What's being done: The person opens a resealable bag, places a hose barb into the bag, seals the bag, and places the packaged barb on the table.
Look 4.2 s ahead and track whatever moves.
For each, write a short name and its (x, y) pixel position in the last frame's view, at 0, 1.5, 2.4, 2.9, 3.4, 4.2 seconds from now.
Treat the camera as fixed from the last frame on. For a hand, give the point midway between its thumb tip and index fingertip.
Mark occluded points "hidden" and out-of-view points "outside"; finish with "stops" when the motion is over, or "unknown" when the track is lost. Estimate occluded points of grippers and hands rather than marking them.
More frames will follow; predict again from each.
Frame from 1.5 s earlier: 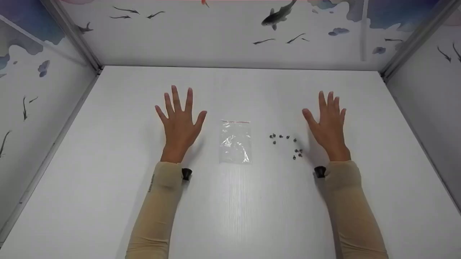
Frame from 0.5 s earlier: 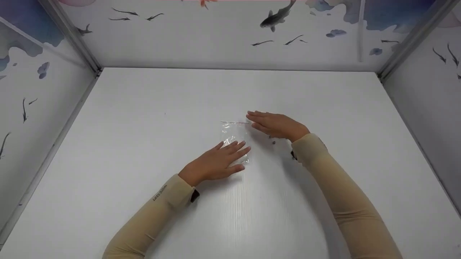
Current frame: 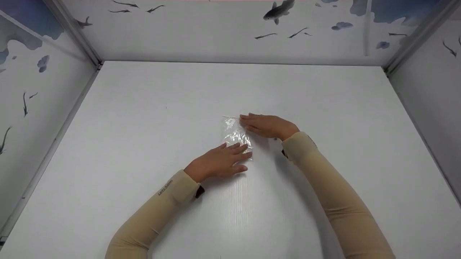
clear resealable plastic bag: (237, 138) (232, 132) (229, 130) stops
left hand: (252, 162) (235, 152) (224, 146) (224, 147) (226, 146) (251, 137)
right hand: (246, 125) (255, 135) (252, 144) (251, 143) (252, 138) (260, 123)

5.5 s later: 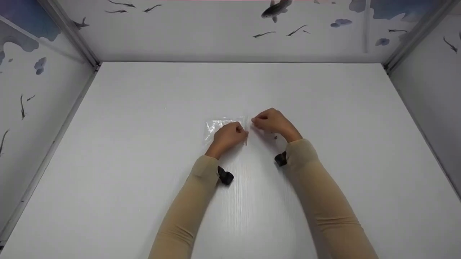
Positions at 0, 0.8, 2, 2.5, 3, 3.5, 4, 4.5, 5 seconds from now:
right hand: (256, 122) (245, 125) stops

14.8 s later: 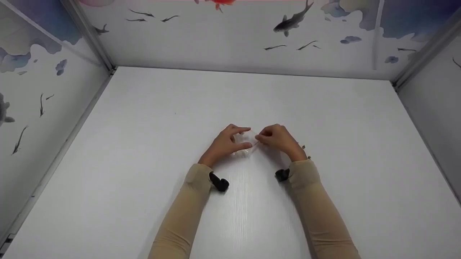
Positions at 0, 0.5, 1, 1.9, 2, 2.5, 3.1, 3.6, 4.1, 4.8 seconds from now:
right hand: (260, 139) (259, 140) (260, 141) (260, 140) (260, 140) (262, 138) (266, 136) (274, 133) (285, 135) (285, 142)

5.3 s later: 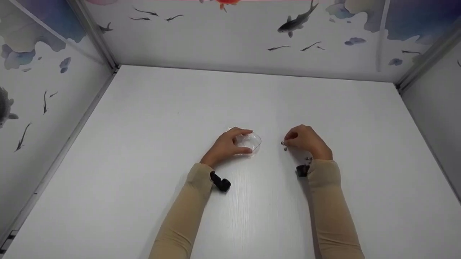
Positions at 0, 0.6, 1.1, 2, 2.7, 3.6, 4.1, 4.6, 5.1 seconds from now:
small dark hose barb: (285, 142) (285, 142) (285, 140) (278, 130) (257, 138) hidden hidden hidden hidden
right hand: (288, 144) (289, 142) (289, 140) (281, 132) (260, 139) (260, 140) (269, 137) (283, 135) (294, 140)

